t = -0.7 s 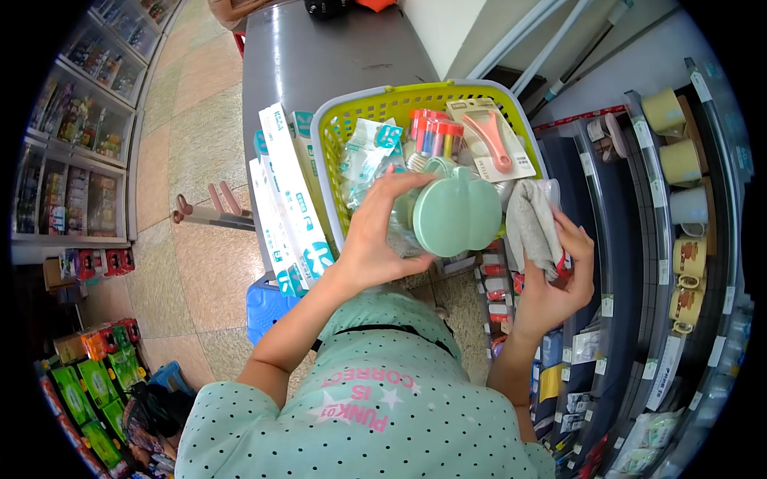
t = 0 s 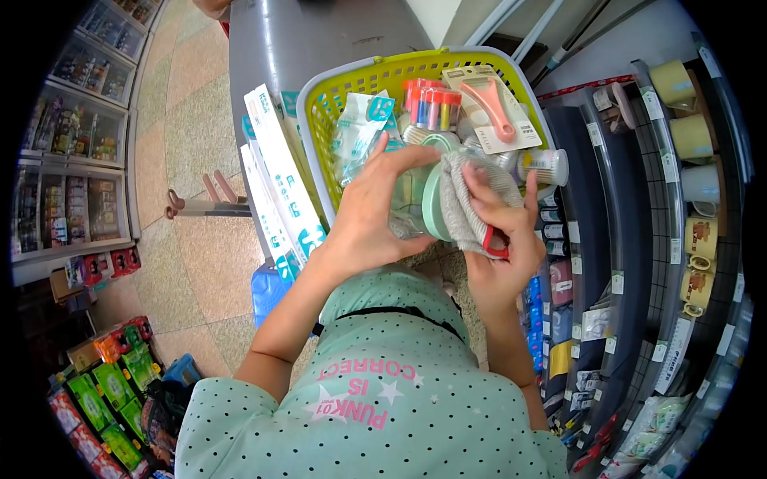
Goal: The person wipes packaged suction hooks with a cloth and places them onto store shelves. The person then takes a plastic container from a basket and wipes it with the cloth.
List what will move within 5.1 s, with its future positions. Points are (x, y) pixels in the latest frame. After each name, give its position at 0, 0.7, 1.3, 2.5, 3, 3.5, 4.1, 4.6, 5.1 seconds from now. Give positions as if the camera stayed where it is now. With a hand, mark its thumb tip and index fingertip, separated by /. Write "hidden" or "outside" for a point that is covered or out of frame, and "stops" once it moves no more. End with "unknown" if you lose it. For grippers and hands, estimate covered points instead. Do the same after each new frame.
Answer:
clear plastic container with green lid: (422, 201) (436, 200) (422, 197) (435, 207) (436, 207) (425, 207) (419, 201) (433, 204) (433, 204)
gray cloth with red trim: (475, 201) (489, 239) (462, 229) (522, 210) (492, 230) (469, 198) (443, 215) (538, 243) (497, 226)
left hand: (427, 230)/(433, 152) (424, 232)/(422, 156) (416, 232)/(408, 154) (418, 238)/(423, 171) (416, 242)/(425, 174) (417, 241)/(425, 163) (415, 237)/(412, 143) (431, 229)/(384, 127) (443, 197)/(386, 142)
right hand: (458, 214)/(470, 210) (491, 255)/(494, 265) (456, 251)/(458, 252) (513, 217)/(521, 211) (490, 246)/(485, 231) (467, 212)/(466, 194) (434, 235)/(437, 237) (535, 247)/(550, 246) (480, 234)/(485, 240)

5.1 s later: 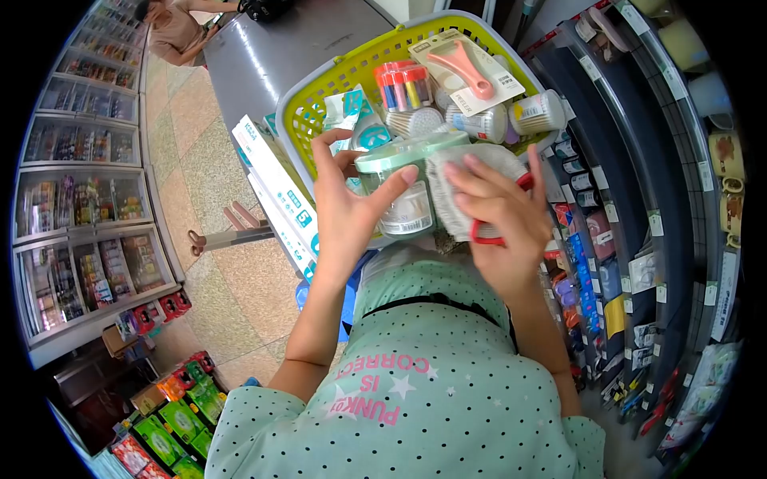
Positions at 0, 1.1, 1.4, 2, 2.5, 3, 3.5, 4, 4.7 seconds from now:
clear plastic container with green lid: (410, 183) (434, 175) (445, 177) (420, 171) (408, 164) (410, 162) (415, 176) stops
gray cloth with red trim: (475, 189) (523, 224) (546, 223) (462, 140) (451, 218) (428, 206) (461, 141) (522, 189) (532, 201)
left hand: (415, 174)/(349, 136) (446, 216)/(457, 126) (451, 184)/(399, 108) (396, 141)/(379, 131) (392, 138)/(355, 132) (397, 138)/(360, 128) (404, 146)/(359, 131) (408, 147)/(369, 118) (416, 221)/(472, 149)
right hand: (460, 202)/(463, 207) (530, 239)/(528, 232) (549, 240)/(561, 230) (455, 150)/(447, 131) (450, 241)/(429, 233) (422, 233)/(413, 234) (457, 154)/(459, 150) (515, 195)/(531, 190) (525, 210)/(543, 199)

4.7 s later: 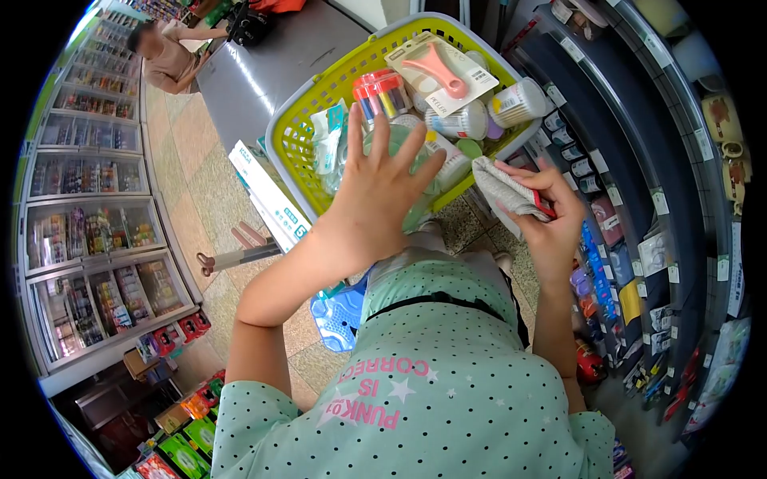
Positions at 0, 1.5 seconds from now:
clear plastic container with green lid: (389, 180) (407, 228)
gray cloth with red trim: (508, 194) (448, 194)
left hand: (400, 226)/(444, 150) (405, 276)/(385, 224)
right hand: (503, 204)/(519, 191) (460, 211)/(450, 220)

